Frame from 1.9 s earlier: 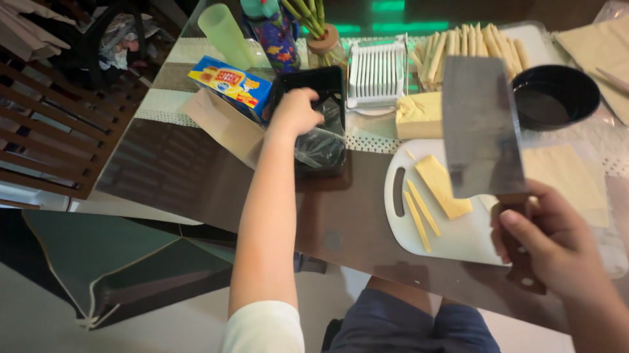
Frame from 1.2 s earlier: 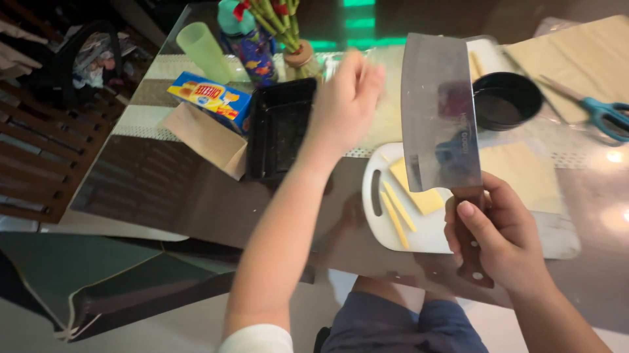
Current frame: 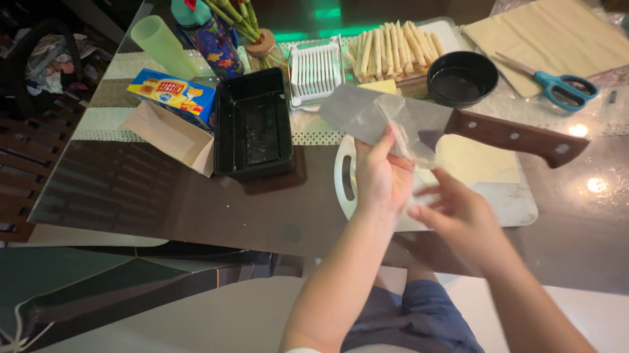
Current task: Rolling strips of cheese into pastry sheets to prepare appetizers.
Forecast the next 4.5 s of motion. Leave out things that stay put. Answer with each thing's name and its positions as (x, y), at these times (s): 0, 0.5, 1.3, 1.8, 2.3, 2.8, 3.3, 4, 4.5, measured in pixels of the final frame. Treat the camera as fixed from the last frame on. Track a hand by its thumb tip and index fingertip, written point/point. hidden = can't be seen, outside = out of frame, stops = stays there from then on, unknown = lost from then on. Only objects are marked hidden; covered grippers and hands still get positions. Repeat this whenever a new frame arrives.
cleaver with wooden handle: (432, 124) (454, 128) (469, 145) (497, 117) (466, 124) (474, 111) (511, 77) (529, 81) (529, 79)
clear plastic sheet: (405, 132) (426, 129) (436, 153) (445, 137) (403, 124) (421, 110) (452, 159) (437, 138) (448, 157)
left hand: (389, 129)/(372, 105) (373, 123)/(364, 107) (415, 131)/(406, 121) (411, 145)/(398, 130) (432, 128)/(434, 130) (429, 121)/(443, 115) (428, 135)/(445, 160) (392, 141)/(392, 135) (411, 168)/(404, 148)
right hand: (413, 211)/(432, 173) (450, 151)/(466, 134) (467, 150)/(469, 127) (504, 138)/(523, 116) (465, 173)/(481, 166) (460, 190)/(468, 189) (496, 169)/(483, 148) (485, 152)/(493, 154) (496, 155)/(496, 141)

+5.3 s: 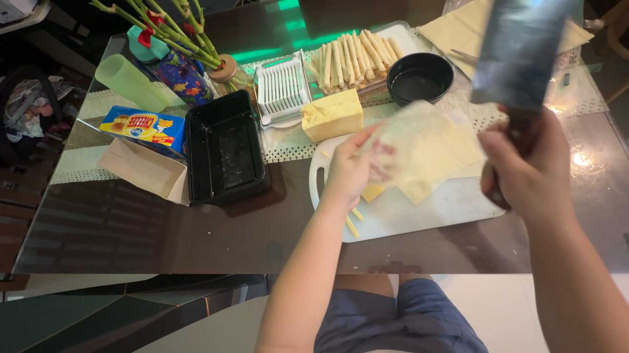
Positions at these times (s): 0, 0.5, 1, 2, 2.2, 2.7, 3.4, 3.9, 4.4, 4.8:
cleaver with wooden handle: (516, 74) (443, 172) (425, 146) (408, 156) (409, 145) (401, 146) (391, 136) (391, 140) (348, 134) (362, 139)
clear plastic sheet: (418, 147) (382, 108) (406, 128) (389, 144) (393, 133) (387, 137) (380, 125) (375, 126) (326, 136) (339, 131)
left hand: (383, 141)/(390, 126) (356, 116)/(350, 83) (366, 155)/(393, 113) (355, 133)/(353, 110) (358, 134)/(353, 121) (340, 123)/(350, 125) (362, 126)/(366, 110) (353, 123)/(355, 111) (307, 144)/(295, 125) (319, 133)/(320, 117)
right hand: (490, 133)/(499, 113) (480, 207)/(455, 214) (453, 180)/(432, 189) (419, 192)/(446, 159) (422, 185)/(449, 157) (403, 195)/(440, 153) (398, 186)/(449, 117) (401, 170)/(408, 157) (376, 179)/(362, 164) (393, 177)/(373, 176)

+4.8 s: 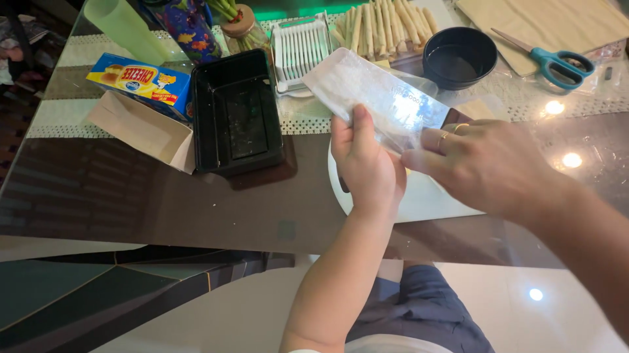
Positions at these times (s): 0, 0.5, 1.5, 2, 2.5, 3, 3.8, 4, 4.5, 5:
cleaver with wooden handle: (408, 118) (415, 108) (441, 126) (454, 151) (437, 165) (426, 171) (427, 174) (428, 173) (429, 174) (453, 109)
clear plastic sheet: (381, 106) (378, 101) (427, 111) (442, 147) (431, 158) (420, 165) (420, 167) (422, 166) (413, 158) (362, 118)
left hand: (359, 107)/(361, 88) (349, 106)/(347, 83) (408, 124)/(386, 67) (397, 161)/(441, 93) (396, 124)/(400, 130) (394, 126)/(400, 131) (393, 127)/(396, 132) (394, 125)/(398, 131) (421, 134)/(415, 124) (345, 98)/(304, 54)
right hand: (437, 163)/(414, 160) (477, 158)/(517, 91) (429, 149)/(451, 161) (458, 162)/(501, 154) (451, 177)/(462, 170) (436, 177)/(453, 173) (435, 178)/(452, 175) (438, 179)/(454, 174) (440, 173)/(457, 172) (480, 133)/(491, 161)

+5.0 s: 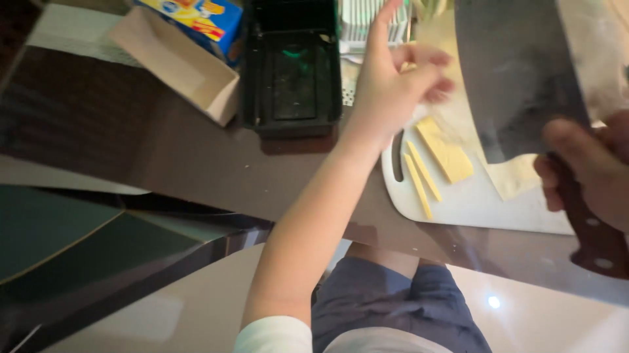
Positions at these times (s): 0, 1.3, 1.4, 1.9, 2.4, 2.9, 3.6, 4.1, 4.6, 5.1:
cleaver with wooden handle: (531, 108) (489, 169) (487, 168) (487, 170) (486, 173) (486, 176) (483, 174) (477, 165) (477, 142) (457, 119)
clear plastic sheet: (447, 93) (304, 89) stops
thin cheese strip: hidden hidden hidden hidden hidden hidden (450, 161) (434, 139) (443, 121) (434, 105)
left hand: (437, 65)/(396, 1) (438, 85)/(441, 90) (437, 85)/(440, 91) (437, 88)/(429, 117) (455, 101)/(443, 101) (454, 100)/(440, 104) (463, 105)/(446, 104) (416, 78)/(404, 66) (430, 98)/(435, 95) (420, 94)/(425, 89)
right hand: (557, 140)/(556, 172) (507, 206)/(508, 151) (507, 206)/(506, 151) (513, 206)/(508, 152) (511, 208)/(503, 155) (511, 207)/(501, 157) (503, 215)/(498, 163) (505, 203)/(506, 149) (490, 194)/(507, 133) (473, 178)/(476, 125)

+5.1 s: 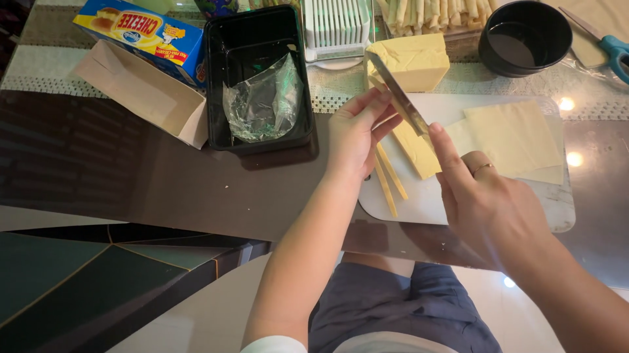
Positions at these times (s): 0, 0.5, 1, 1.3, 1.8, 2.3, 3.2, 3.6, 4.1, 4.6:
cleaver with wooden handle: (418, 121) (418, 106) (455, 143) (442, 158) (443, 165) (441, 168) (446, 172) (440, 175) (437, 163) (421, 135)
thin cheese strip: (395, 108) (392, 103) (394, 141) (392, 169) (388, 176) stops
thin cheese strip: hidden hidden hidden hidden hidden hidden hidden (411, 162) (394, 137) (385, 117)
left hand: (383, 95)/(389, 89) (394, 102)/(394, 91) (406, 147)/(412, 144) (397, 156)/(387, 139) (397, 86)/(398, 64) (399, 92)/(406, 82) (409, 95)/(405, 92) (410, 100)/(407, 98) (354, 81)/(347, 64) (351, 90)/(385, 95)
right hand: (441, 180)/(437, 126) (443, 170)/(440, 115) (480, 199)/(486, 131) (466, 205)/(467, 144) (465, 206)/(465, 147) (469, 205)/(461, 148) (468, 202)/(459, 150) (462, 214)/(456, 159) (466, 204)/(469, 146) (444, 179)/(440, 122)

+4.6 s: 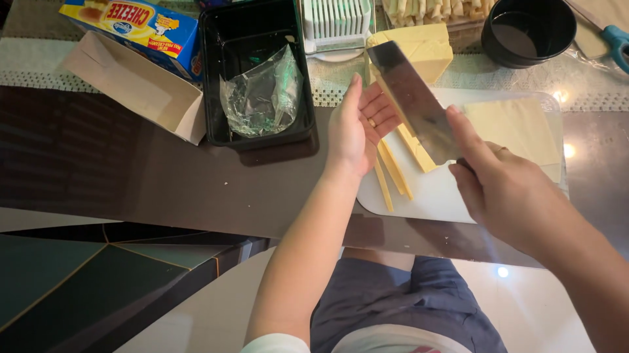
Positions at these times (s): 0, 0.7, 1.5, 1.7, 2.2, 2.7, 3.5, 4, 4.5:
cleaver with wooden handle: (430, 126) (436, 103) (452, 151) (452, 155) (453, 156) (451, 157) (440, 133) (426, 122) (464, 127)
flat cheese slab: (418, 146) (418, 146) (418, 146) (418, 146) (418, 146) (418, 146) (417, 113) (417, 94) (420, 107)
thin cheese strip: (393, 106) (394, 100) (401, 170) stops
thin cheese strip: hidden hidden hidden hidden hidden hidden (395, 108) (403, 112) (410, 116)
left hand: (355, 78)/(389, 83) (377, 91)/(387, 76) (394, 73)/(374, 54) (408, 69)/(406, 47) (417, 77)/(418, 67) (419, 78)/(414, 77) (366, 71)/(395, 71) (374, 80)/(397, 78) (403, 92)/(413, 86)
right hand: (453, 171)/(451, 111) (459, 162)/(462, 97) (474, 189)/(470, 132) (475, 191)/(471, 133) (479, 190)/(471, 133) (474, 189)/(465, 134) (472, 189)/(477, 120) (456, 179)/(448, 125) (485, 175)/(486, 114)

